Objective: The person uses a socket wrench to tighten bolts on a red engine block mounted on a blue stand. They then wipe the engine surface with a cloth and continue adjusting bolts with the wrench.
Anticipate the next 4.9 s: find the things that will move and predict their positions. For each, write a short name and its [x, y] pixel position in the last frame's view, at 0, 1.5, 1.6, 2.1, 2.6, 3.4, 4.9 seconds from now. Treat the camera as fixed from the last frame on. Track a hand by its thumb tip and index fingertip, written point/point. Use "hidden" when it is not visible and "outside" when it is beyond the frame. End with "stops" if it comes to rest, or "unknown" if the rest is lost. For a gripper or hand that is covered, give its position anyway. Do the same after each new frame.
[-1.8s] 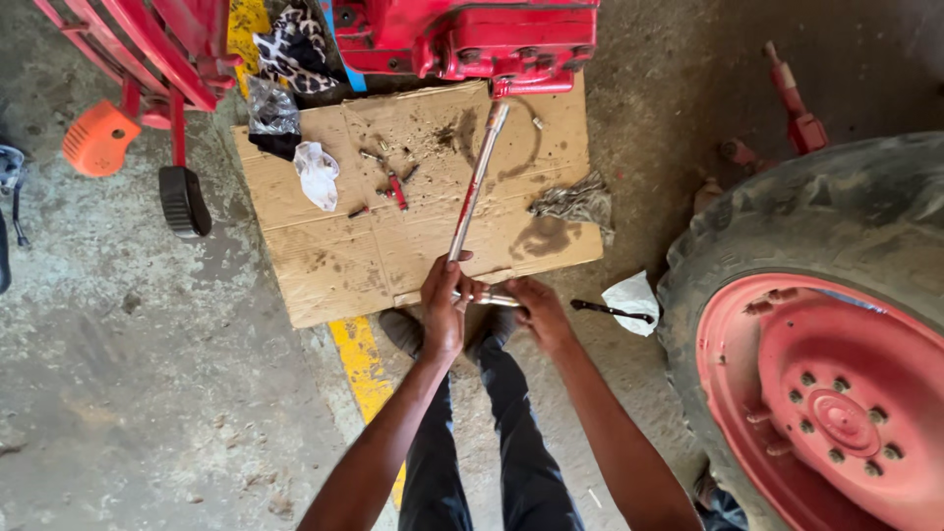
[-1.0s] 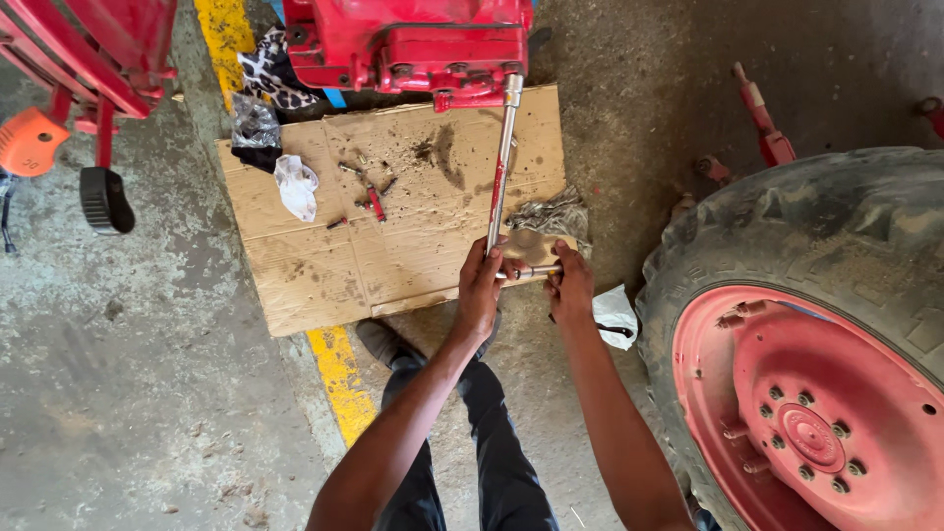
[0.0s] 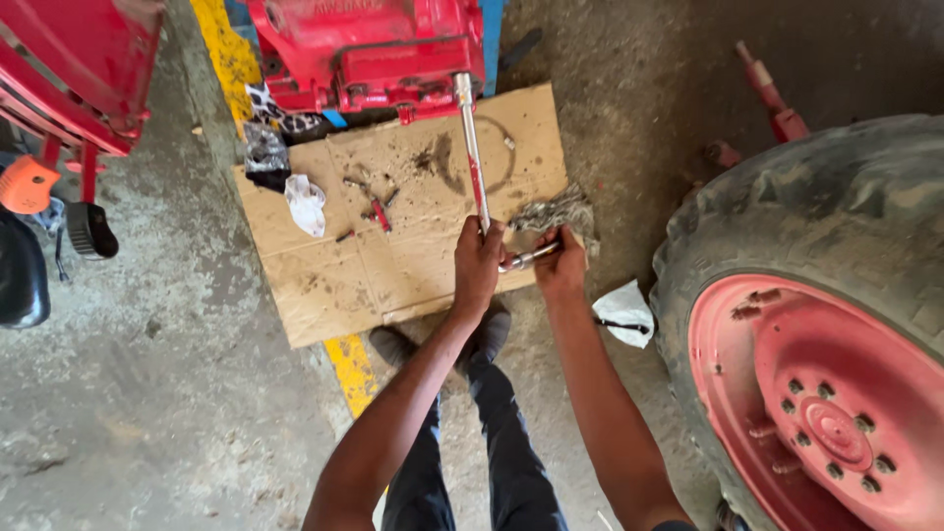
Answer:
L-shaped socket wrench: [481, 201] [491, 196] [486, 196] [506, 205] stops
left hand: [501, 225]/[500, 234] [508, 208]/[502, 224] [505, 206]/[501, 215] [517, 191]/[526, 220] [516, 195]/[526, 220] [509, 202]/[514, 209] [510, 193]/[514, 204]
right hand: [569, 219]/[561, 226] [528, 247]/[525, 230] [557, 264]/[562, 253] [444, 283]/[426, 275] [608, 275]/[581, 258] [483, 272]/[470, 265] [523, 279]/[522, 283]

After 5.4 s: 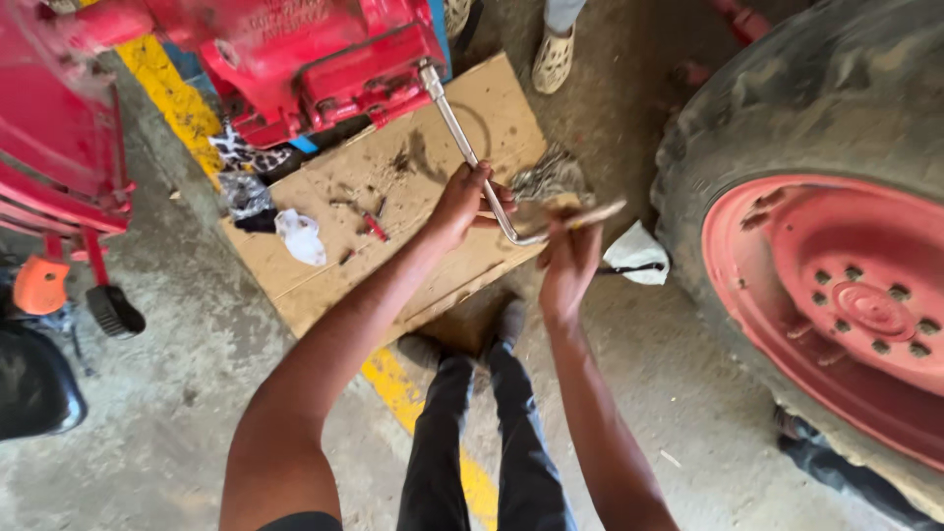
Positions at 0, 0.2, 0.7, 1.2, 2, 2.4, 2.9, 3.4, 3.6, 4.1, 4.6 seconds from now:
L-shaped socket wrench: [482, 178] [483, 182] [489, 177] [482, 180] [482, 180] [477, 179] [457, 192] [474, 238] [449, 251] [437, 235] [424, 256]
silver bolt: hidden hidden hidden hidden hidden hidden hidden [415, 69] [423, 65] [422, 70] [385, 148]
left hand: [482, 161]/[491, 175] [480, 158]/[491, 170] [492, 164]/[502, 175] [489, 166]/[498, 177] [489, 160]/[497, 172] [482, 153]/[493, 166] [477, 188]/[476, 204] [487, 240]/[492, 268] [463, 250]/[468, 278] [453, 237]/[457, 263] [439, 253]/[443, 277]
right hand: [559, 236]/[561, 226] [480, 295]/[459, 276] [513, 275]/[513, 257] [543, 264]/[543, 227] [481, 299]/[464, 286] [524, 235]/[524, 230] [538, 243]/[535, 211] [417, 45]/[404, 62] [410, 58]/[430, 56] [416, 57]/[434, 50] [461, 179]/[460, 185]

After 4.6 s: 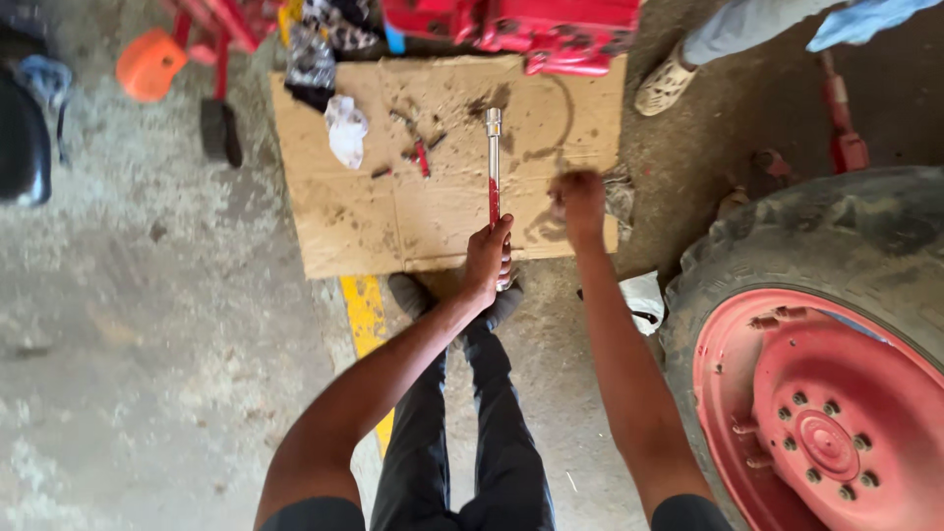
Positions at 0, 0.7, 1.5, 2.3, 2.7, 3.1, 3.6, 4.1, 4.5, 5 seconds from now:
L-shaped socket wrench: [494, 215] [418, 248] [494, 193] [494, 155] [496, 160] [509, 151] [516, 165] [509, 160] [495, 157] [500, 157]
silver bolt: [535, 96] [459, 149] [389, 76] stops
left hand: [509, 219]/[501, 244] [434, 252]/[432, 275] [496, 199]/[494, 234] [505, 159]/[509, 190] [501, 145]/[508, 178] [526, 157]/[525, 164] [536, 164]/[537, 180] [525, 160]/[525, 171] [512, 147]/[510, 166] [522, 132]/[514, 148]
right hand: [565, 162]/[562, 166] [442, 165]/[443, 149] [564, 238]/[552, 232] [555, 212]/[542, 212] [579, 232]/[579, 223] [455, 271]/[436, 253] [511, 291]/[513, 250] [543, 290]/[531, 266] [555, 264]/[553, 251] [531, 253]/[530, 240]

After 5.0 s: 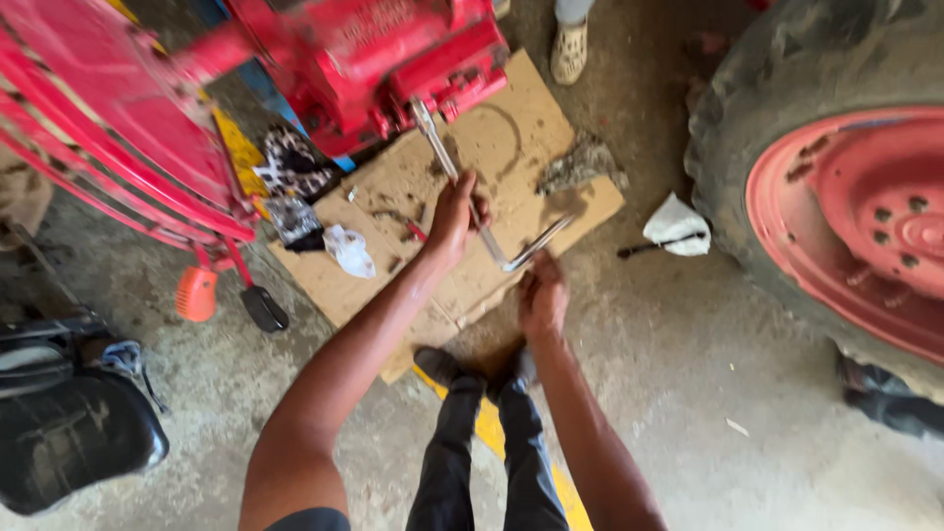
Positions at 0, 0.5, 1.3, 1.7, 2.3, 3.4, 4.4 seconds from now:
L-shaped socket wrench: [466, 196] [460, 203] [483, 193] [468, 198] [477, 191] [467, 249] [384, 327]
left hand: [470, 168]/[472, 183] [467, 180]/[476, 195] [481, 161]/[490, 174] [467, 159]/[478, 177] [471, 155]/[488, 171] [470, 251]/[481, 279] [386, 317]/[394, 341]
right hand: [542, 252]/[535, 242] [522, 260]/[516, 242] [525, 294]/[506, 284] [574, 256]/[556, 251] [563, 264]/[572, 233] [430, 160]/[439, 174] [370, 247]/[365, 228]

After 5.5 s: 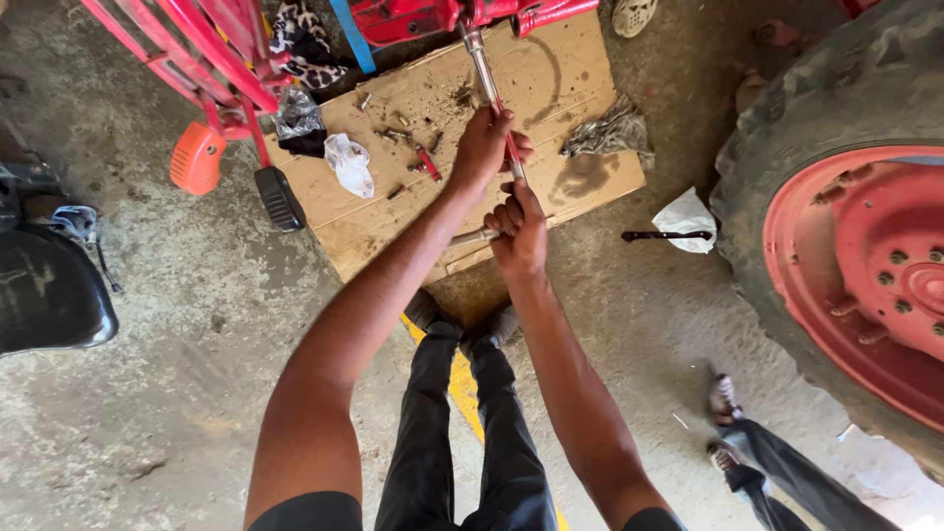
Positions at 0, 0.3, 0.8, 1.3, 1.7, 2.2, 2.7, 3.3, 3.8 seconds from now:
L-shaped socket wrench: [506, 137] [493, 131] [488, 147] [481, 148] [475, 142] [478, 139] [477, 140] [481, 147] [528, 169]
left hand: [509, 106]/[517, 114] [506, 123]/[508, 123] [503, 128]/[508, 141] [492, 131]/[497, 147] [496, 119]/[497, 138] [497, 113]/[496, 131] [503, 104]/[499, 124] [498, 134]/[500, 136] [541, 172]/[533, 183]
right hand: [524, 181]/[510, 189] [498, 181]/[502, 157] [575, 197]/[567, 181] [550, 207]/[551, 191] [540, 210]/[517, 194] [543, 212]/[532, 215] [523, 218]/[510, 199] [550, 228]/[547, 207] [537, 214]/[531, 201]

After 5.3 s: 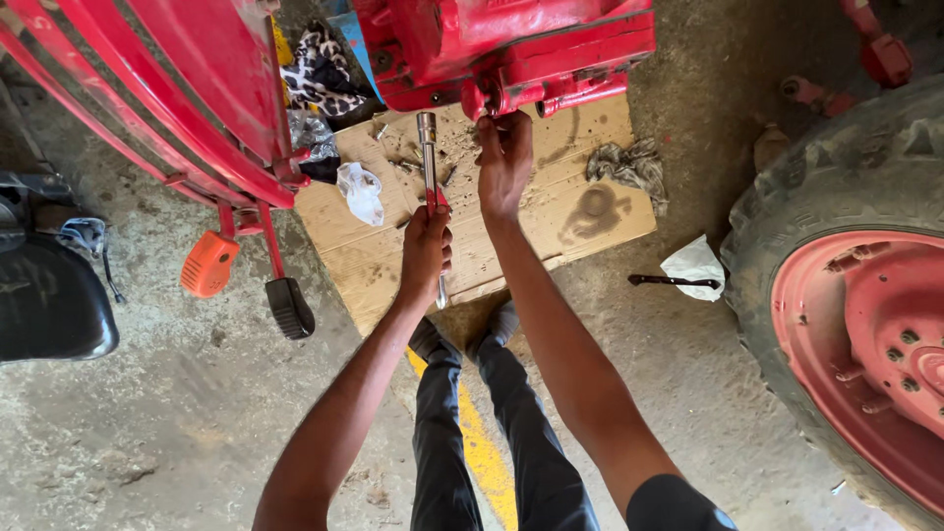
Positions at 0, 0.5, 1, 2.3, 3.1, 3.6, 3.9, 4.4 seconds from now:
L-shaped socket wrench: [432, 207] [428, 207] [431, 202] [408, 281] [444, 278] [466, 260] [475, 260] [431, 286]
left hand: [446, 205]/[445, 222] [442, 209]/[442, 224] [445, 204]/[443, 216] [417, 273]/[419, 285] [453, 268]/[454, 282] [476, 252]/[477, 267] [487, 251]/[489, 264] [431, 266]/[436, 268]
right hand: [494, 107]/[490, 110] [504, 109]/[504, 99] [485, 121]/[498, 108] [456, 265]/[448, 258] [567, 93]/[563, 74] [635, 92]/[652, 41] [622, 113]/[630, 87] [483, 287]/[479, 281]

